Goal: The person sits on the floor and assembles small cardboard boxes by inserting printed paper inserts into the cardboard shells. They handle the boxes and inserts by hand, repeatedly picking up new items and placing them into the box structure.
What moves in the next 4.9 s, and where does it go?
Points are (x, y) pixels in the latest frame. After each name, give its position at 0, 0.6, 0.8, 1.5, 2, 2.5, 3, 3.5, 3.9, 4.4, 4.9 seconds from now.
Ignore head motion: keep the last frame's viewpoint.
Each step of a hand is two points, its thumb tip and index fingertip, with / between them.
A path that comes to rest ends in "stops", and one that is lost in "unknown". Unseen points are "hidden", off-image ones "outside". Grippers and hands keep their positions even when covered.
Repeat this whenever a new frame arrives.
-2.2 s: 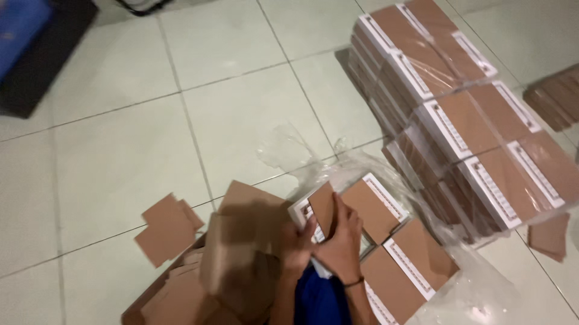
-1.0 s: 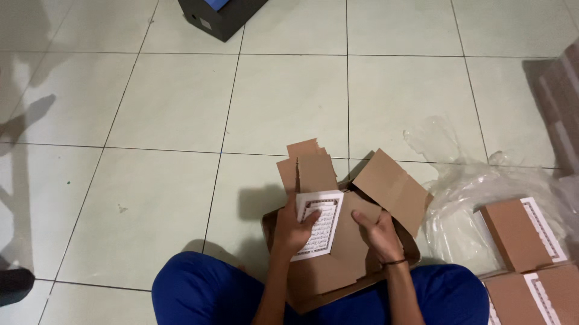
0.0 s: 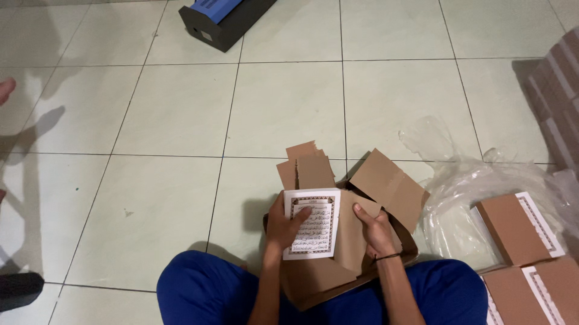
white printed booklet: (311, 224) (306, 220) (305, 220) (301, 221) (294, 213) (302, 218) (302, 219) (308, 223) (309, 222) (310, 224) (311, 226)
brown paper booklet cover: (356, 230) (352, 220) (352, 219) (351, 222) (340, 204) (348, 215) (350, 217) (356, 226) (355, 222) (358, 225) (362, 228)
left hand: (312, 214)/(302, 204) (310, 209)/(284, 196) (306, 208)/(289, 197) (300, 210)/(289, 207) (293, 205)/(281, 203) (302, 209)/(290, 205) (299, 208)/(287, 206) (308, 213)/(295, 208) (310, 213)/(297, 205) (310, 214)/(299, 209) (310, 215)/(301, 210)
right hand: (357, 208)/(355, 206) (347, 216)/(343, 221) (349, 215)/(345, 219) (349, 218)/(352, 220) (334, 234)/(338, 232) (340, 221)/(341, 220) (342, 222)/(342, 220) (345, 227)/(348, 212) (348, 219)/(350, 211) (351, 223)/(357, 220) (356, 224)/(360, 209)

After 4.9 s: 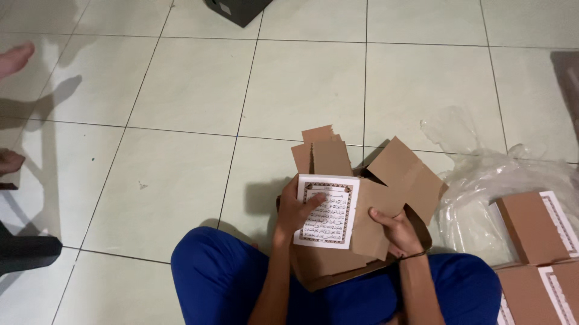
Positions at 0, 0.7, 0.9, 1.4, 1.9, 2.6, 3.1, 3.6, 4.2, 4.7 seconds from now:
white printed booklet: (326, 211) (319, 195) (319, 197) (323, 196) (316, 185) (319, 187) (329, 190) (330, 192) (343, 201) (347, 206)
brown paper booklet cover: (376, 217) (364, 183) (365, 184) (367, 178) (361, 173) (370, 177) (382, 183) (388, 182) (403, 190) (403, 192)
left hand: (327, 200)/(317, 194) (312, 186)/(301, 183) (313, 187)/(301, 184) (318, 190)/(306, 185) (327, 193)/(291, 176) (329, 199)/(295, 172) (337, 203)/(308, 176) (346, 205)/(306, 178) (348, 219)/(318, 186) (349, 220)/(324, 188)
right hand: (371, 212)/(376, 198) (359, 208)/(361, 204) (361, 209)/(363, 203) (366, 207)/(363, 210) (358, 208)/(361, 223) (364, 210)/(367, 215) (372, 203)/(380, 195) (374, 207)/(376, 202) (379, 209)/(383, 209) (384, 207)/(368, 201)

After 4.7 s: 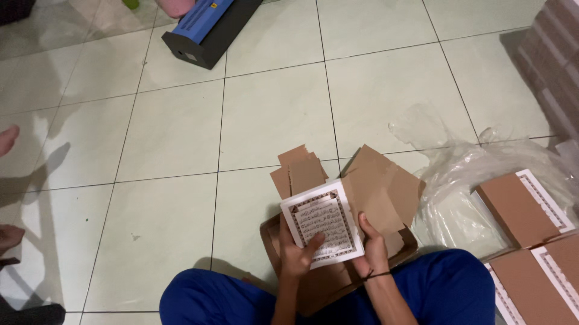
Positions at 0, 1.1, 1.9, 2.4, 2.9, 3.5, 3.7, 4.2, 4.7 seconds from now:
white printed booklet: (322, 224) (330, 238) (280, 216) (305, 232) (314, 239) (310, 241) (307, 240) (303, 240) (299, 240)
brown paper booklet cover: (375, 199) (362, 207) (313, 204) (333, 232) (355, 241) (357, 244) (353, 240) (350, 234) (349, 229)
left hand: (323, 239)/(296, 210) (315, 236)/(305, 224) (288, 234)/(282, 235) (300, 238)/(297, 236) (316, 243)/(307, 237) (310, 241)/(302, 235) (306, 240)/(297, 235) (301, 238)/(292, 234) (297, 237)/(286, 231)
right hand: (360, 218)/(345, 214) (389, 243)/(382, 214) (329, 246)/(332, 239) (334, 256)/(332, 218) (355, 226)/(374, 248) (360, 223)/(375, 244) (352, 225)/(369, 243) (352, 226)/(364, 243) (349, 226)/(350, 231)

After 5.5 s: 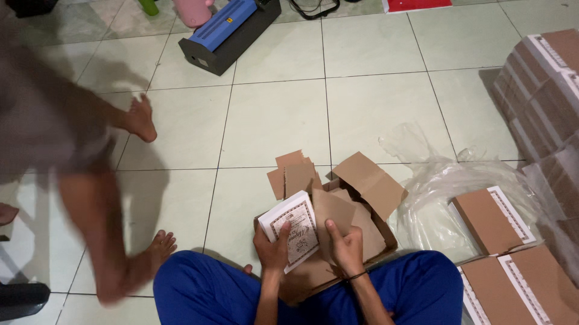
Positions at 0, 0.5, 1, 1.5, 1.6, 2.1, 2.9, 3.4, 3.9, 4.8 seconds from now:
white printed booklet: (290, 230) (286, 229) (287, 228) (286, 228) (286, 227) (280, 227) (279, 226) (282, 227) (277, 226) (284, 226)
brown paper booklet cover: (333, 221) (332, 218) (331, 212) (336, 215) (340, 213) (332, 211) (325, 207) (339, 203) (324, 205) (336, 197)
left hand: (286, 228)/(277, 224) (284, 227)/(276, 224) (285, 226)/(277, 223) (283, 226)/(275, 225) (281, 225)/(274, 223) (276, 223)/(270, 223) (274, 223)/(269, 222) (277, 224)/(271, 224) (270, 223)/(264, 223) (276, 226)/(270, 225)
right hand: (331, 226)/(331, 234) (323, 228)/(328, 226) (324, 230)/(332, 242) (329, 228)/(334, 230) (330, 226)/(335, 224) (317, 239)/(325, 231) (327, 230)/(324, 238) (337, 228)/(338, 227) (318, 229)/(321, 237) (329, 225)/(338, 250)

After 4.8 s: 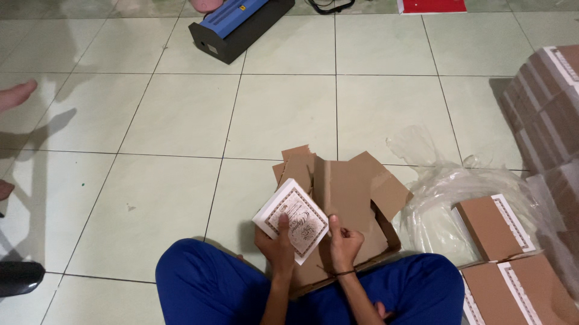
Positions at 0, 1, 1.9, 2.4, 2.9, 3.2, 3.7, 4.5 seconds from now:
white printed booklet: (292, 220) (294, 222) (381, 282) outside outside outside outside hidden
printed booklet with brown cover: (487, 296) (487, 296) (487, 296) (487, 296) (487, 296) (504, 309) (517, 323) (330, 212)
left hand: (284, 220)/(277, 218) (281, 222)/(277, 218) (377, 265)/(375, 263) outside outside/(528, 320) (491, 294)/(483, 272) (523, 313)/(510, 289) (322, 219)/(316, 223)
right hand: (334, 222)/(343, 247) (316, 240)/(313, 233) (409, 310)/(409, 296) unknown

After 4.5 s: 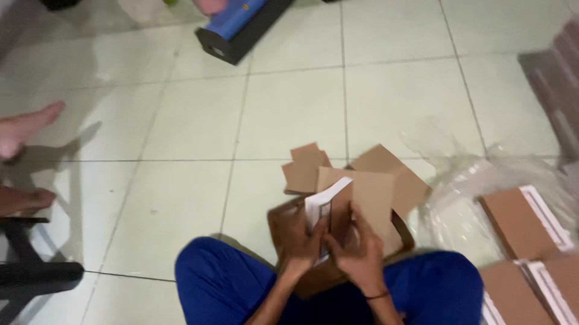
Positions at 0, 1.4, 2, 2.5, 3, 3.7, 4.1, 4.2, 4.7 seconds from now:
printed booklet with brown cover: (330, 215) (311, 238) (309, 235) (308, 235) (310, 233) (310, 233) (302, 224) (296, 223) (301, 223)
left hand: (321, 223)/(317, 226) (303, 228)/(294, 219) (301, 226)/(292, 218) (298, 225)/(291, 219) (299, 225)/(291, 221) (298, 222)/(290, 221) (287, 220)/(279, 219) stops
right hand: (331, 242)/(353, 210) (348, 220)/(344, 223) (346, 221)/(343, 225) (343, 223)/(341, 226) (341, 230)/(342, 229) (344, 226)/(344, 226) (349, 233)/(359, 247) (338, 241)/(349, 254) (338, 238)/(339, 249)

